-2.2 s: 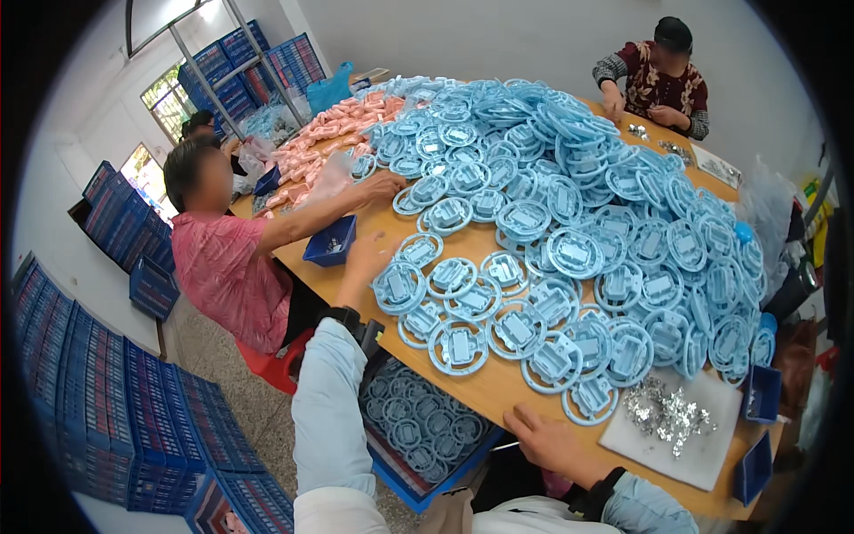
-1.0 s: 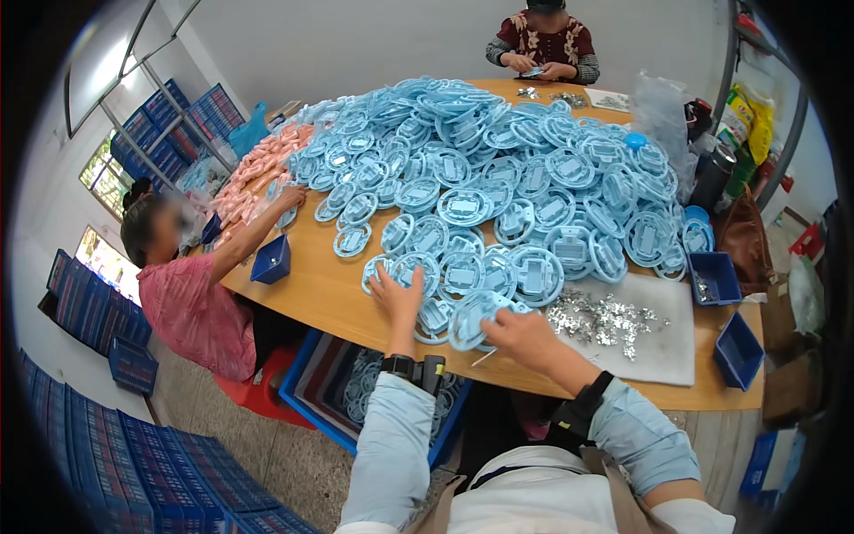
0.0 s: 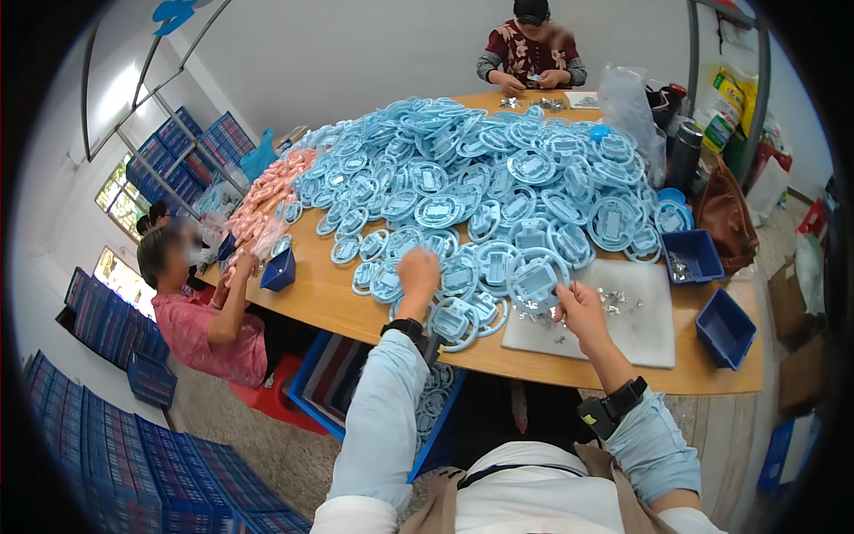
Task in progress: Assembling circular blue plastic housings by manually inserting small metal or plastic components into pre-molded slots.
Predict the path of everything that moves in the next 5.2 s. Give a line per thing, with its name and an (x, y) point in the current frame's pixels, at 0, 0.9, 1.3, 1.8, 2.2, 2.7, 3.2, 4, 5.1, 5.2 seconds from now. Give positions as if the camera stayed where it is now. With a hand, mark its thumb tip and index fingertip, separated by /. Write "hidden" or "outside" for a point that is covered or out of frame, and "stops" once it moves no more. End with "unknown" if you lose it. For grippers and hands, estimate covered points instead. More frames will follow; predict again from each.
light blue round plastic housing: (452, 323) (448, 332) (430, 335) (478, 352) (515, 358) (528, 367) (530, 374) (529, 372) (519, 359) (520, 358)
light blue round plastic housing: (536, 278) (577, 254) stops
thin metal hand tool: hidden (546, 340) (592, 338) (577, 334) (567, 333) (546, 351) (548, 359) (544, 353) hidden hidden
left hand: (432, 253)/(424, 256) (424, 319)/(434, 311) (405, 317)/(421, 309) (468, 352)/(470, 340) (503, 349)/(511, 341) (515, 344)/(525, 348) (526, 352)/(532, 354) (518, 349)/(527, 348) (514, 356)/(515, 349) (513, 356)/(515, 349)
right hand: (558, 287)/(553, 298) (542, 340)/(540, 343) (578, 343)/(579, 343) (571, 335)/(569, 330) (557, 336)/(558, 332) (539, 354)/(536, 349) (545, 363)/(541, 354) (540, 361)/(539, 353) (543, 380)/(529, 353) (543, 380)/(528, 354)

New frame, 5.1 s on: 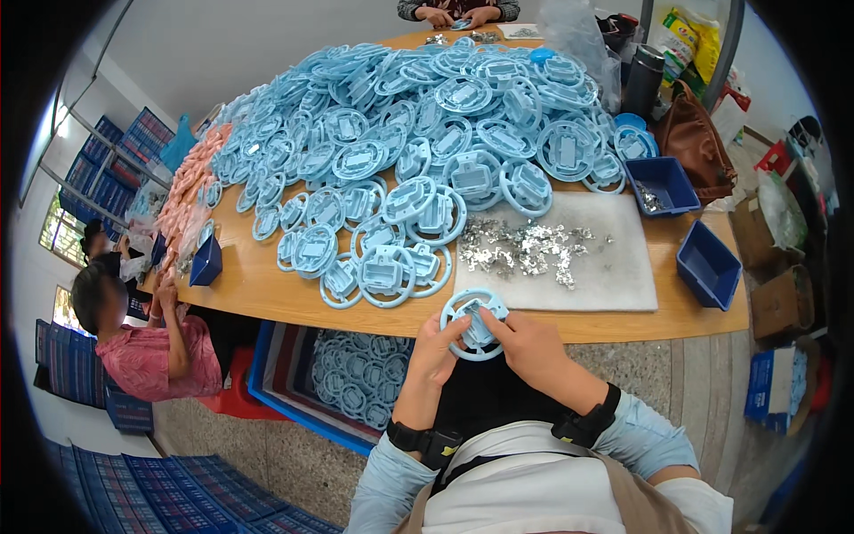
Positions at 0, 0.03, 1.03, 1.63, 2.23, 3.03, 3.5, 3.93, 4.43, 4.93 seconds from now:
light blue round plastic housing: (475, 324) (475, 324) (496, 349) (472, 323) (477, 325) (484, 320) (496, 315) (493, 317) (484, 314) (481, 309)
thin metal hand tool: hidden hidden hidden (550, 263) (538, 254) (542, 257) (494, 282) (488, 297) hidden hidden
left hand: (468, 316)/(469, 307) (468, 317)/(468, 308) (491, 339)/(497, 328) (457, 320)/(461, 305) (462, 325)/(469, 313) (477, 315)/(480, 298) (491, 312)/(491, 292) (488, 309)/(489, 295) (478, 307)/(480, 291) (464, 300)/(472, 288)
right hand: (508, 340)/(486, 312) (507, 340)/(485, 312) (520, 323)/(509, 310) (549, 268)/(556, 268) (544, 263)/(547, 260) (554, 263)/(554, 263) (504, 293)/(506, 284) (497, 301)/(497, 294) (502, 313)/(491, 291) (506, 328)/(486, 298)

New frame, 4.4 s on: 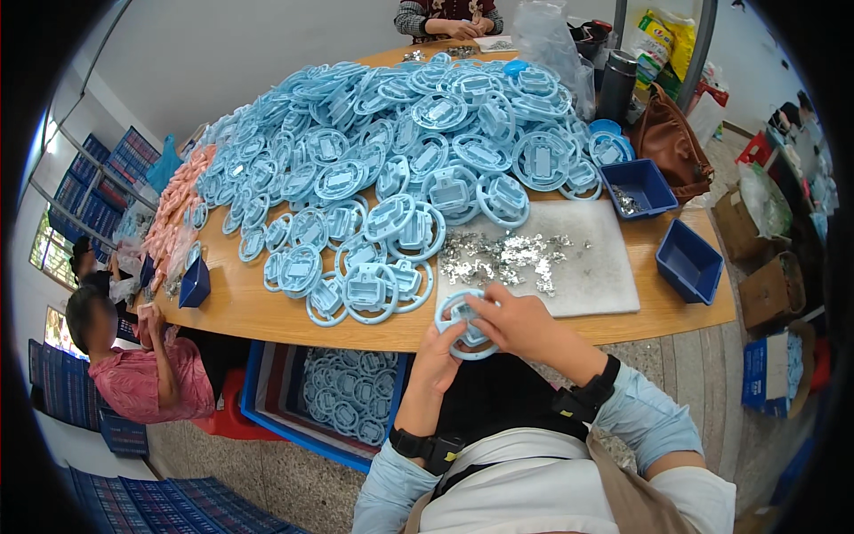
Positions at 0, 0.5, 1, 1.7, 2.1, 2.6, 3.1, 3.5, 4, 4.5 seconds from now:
light blue round plastic housing: (468, 324) (465, 320) (466, 319) (465, 320) (464, 321) (458, 324) (478, 338) (478, 336) (482, 334) (499, 344)
thin metal hand tool: hidden hidden hidden hidden hidden hidden (508, 317) (580, 271) (581, 266) (577, 283)
left hand: (462, 318)/(464, 302) (448, 313)/(455, 300) (452, 314)/(457, 298) (457, 315)/(459, 300) (452, 316)/(455, 301) (437, 314)/(447, 303) (466, 320)/(468, 314) (466, 316)/(468, 312) (469, 317)/(473, 312) (492, 325)/(494, 314)
right hand: (486, 323)/(473, 302) (491, 337)/(469, 310) (490, 341)/(470, 313) (479, 339)/(462, 310) (486, 338)/(467, 311) (492, 319)/(495, 282) (505, 331)/(496, 321) (592, 283)/(588, 275) (589, 278)/(594, 279) (575, 290)/(575, 285)

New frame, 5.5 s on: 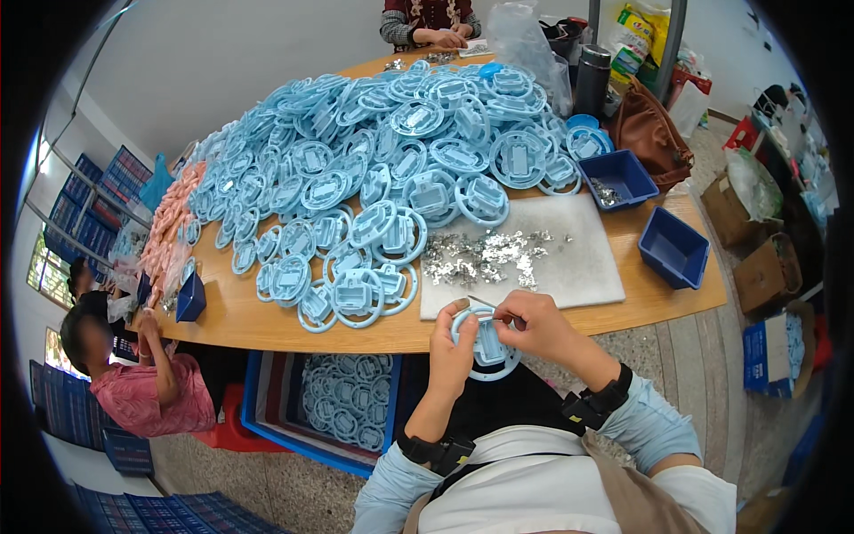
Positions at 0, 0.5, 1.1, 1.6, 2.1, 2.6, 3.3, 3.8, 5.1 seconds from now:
light blue round plastic housing: (486, 343) (482, 346) (455, 357) (350, 397) hidden hidden hidden hidden hidden
light blue round plastic housing: (356, 296) (356, 296) (356, 296) (356, 296) (351, 309) (403, 338) (427, 338) (428, 344) (431, 337)
thin metal hand tool: (492, 307) (477, 322) (463, 303) hidden hidden hidden (418, 304) (429, 315) hidden
left hand: (473, 316)/(468, 304) (471, 320)/(464, 304) (437, 342)/(443, 332) (330, 389)/(337, 384) (347, 345)/(355, 334) (396, 332)/(396, 320) (402, 323)/(415, 313) (415, 322)/(425, 316) (427, 332)/(426, 325)
right hand: (501, 326)/(501, 318) (492, 334)/(487, 321) (461, 348)/(458, 323) (374, 314)/(369, 293) (372, 300)/(373, 294) (446, 277)/(441, 271) (424, 319)/(424, 312) (433, 325)/(427, 316) (461, 349)/(434, 327)

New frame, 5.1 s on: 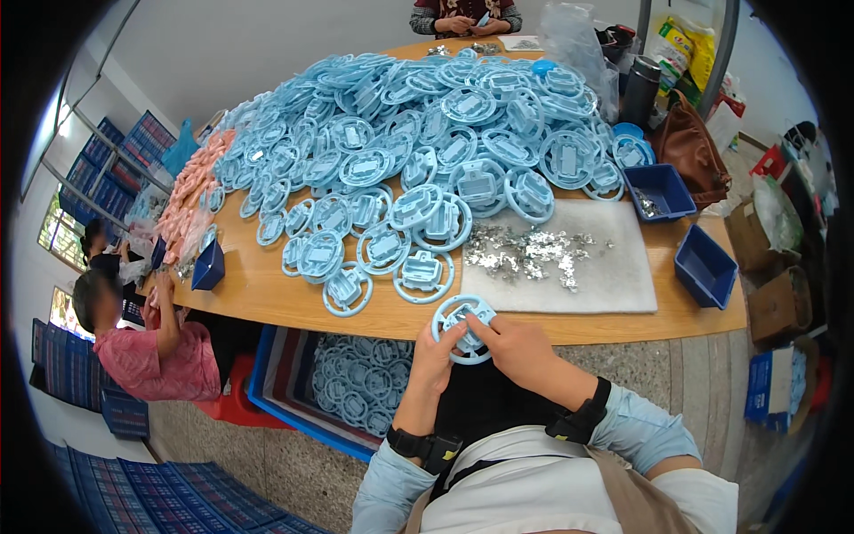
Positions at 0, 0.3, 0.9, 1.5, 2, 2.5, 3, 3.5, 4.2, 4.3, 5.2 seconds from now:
light blue round plastic housing: (466, 328) (461, 325) (483, 333) (488, 325) (487, 327) (487, 322) (485, 321) (484, 319) (485, 318) (483, 316) (502, 337)
thin metal hand tool: hidden hidden (543, 275) (487, 287) (477, 325) (472, 308) (466, 306) hidden hidden hidden (519, 300)
left hand: (462, 323)/(461, 316) (454, 323)/(455, 314) (474, 324)/(477, 317) (484, 323)/(479, 307) (481, 319)/(476, 308) (480, 316)/(477, 306) (478, 316)/(478, 306) (470, 311)/(474, 300) (473, 313)/(475, 302) (470, 310)/(473, 299) (483, 321)/(489, 313)
right hand: (494, 343)/(471, 319) (492, 334)/(486, 304) (549, 283)/(548, 278) (500, 303)/(502, 298) (500, 327)/(496, 309) (494, 311)/(492, 303) (492, 311)/(495, 306) (510, 330)/(495, 297) (497, 336)/(488, 304) (502, 329)/(492, 299) (522, 315)/(513, 300)

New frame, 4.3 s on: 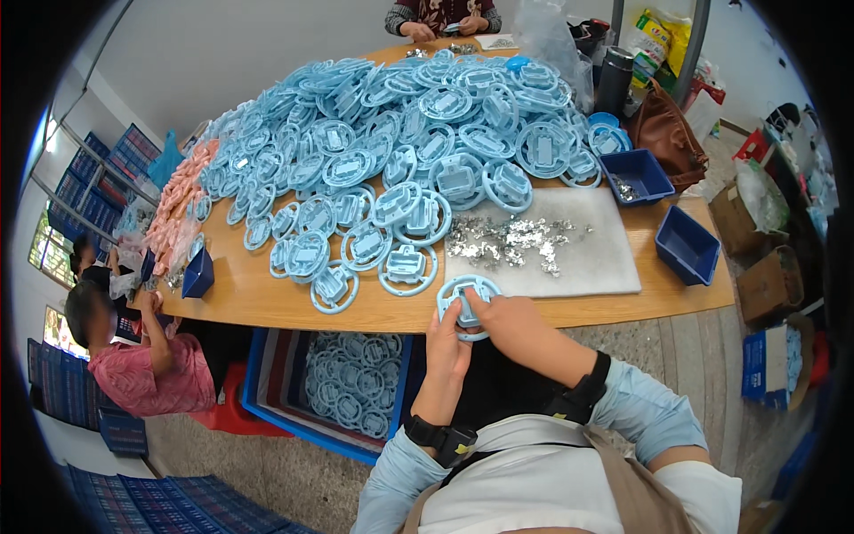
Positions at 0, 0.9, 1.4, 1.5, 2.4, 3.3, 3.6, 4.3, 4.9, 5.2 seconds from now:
light blue round plastic housing: (470, 307) (488, 327) (497, 326) (497, 326) (504, 324) (500, 326) (497, 328) (447, 353) hidden hidden
light blue round plastic housing: (407, 266) (407, 266) (407, 266) (407, 266) (407, 266) (407, 266) (407, 266) (407, 266) (404, 308) (405, 337)
thin metal hand tool: hidden (504, 289) (582, 245) (582, 248) (516, 304) (503, 299) hidden hidden (400, 353) (462, 243)
left hand: (456, 302)/(459, 292) (469, 311)/(475, 305) (482, 307)/(487, 306) (482, 307)/(487, 306) (489, 302)/(497, 300) (488, 304)/(493, 304) (487, 310)/(490, 309) (433, 335)/(441, 330) (365, 350)/(375, 346) (393, 339)/(394, 333)
right hand: (488, 319)/(477, 290) (508, 304)/(498, 289) (585, 250)/(582, 244) (583, 251)/(581, 246) (521, 308)/(519, 301) (518, 321)/(513, 304) (515, 328)/(511, 309) (453, 342)/(450, 315) (417, 357)/(421, 340) (472, 249)/(470, 246)

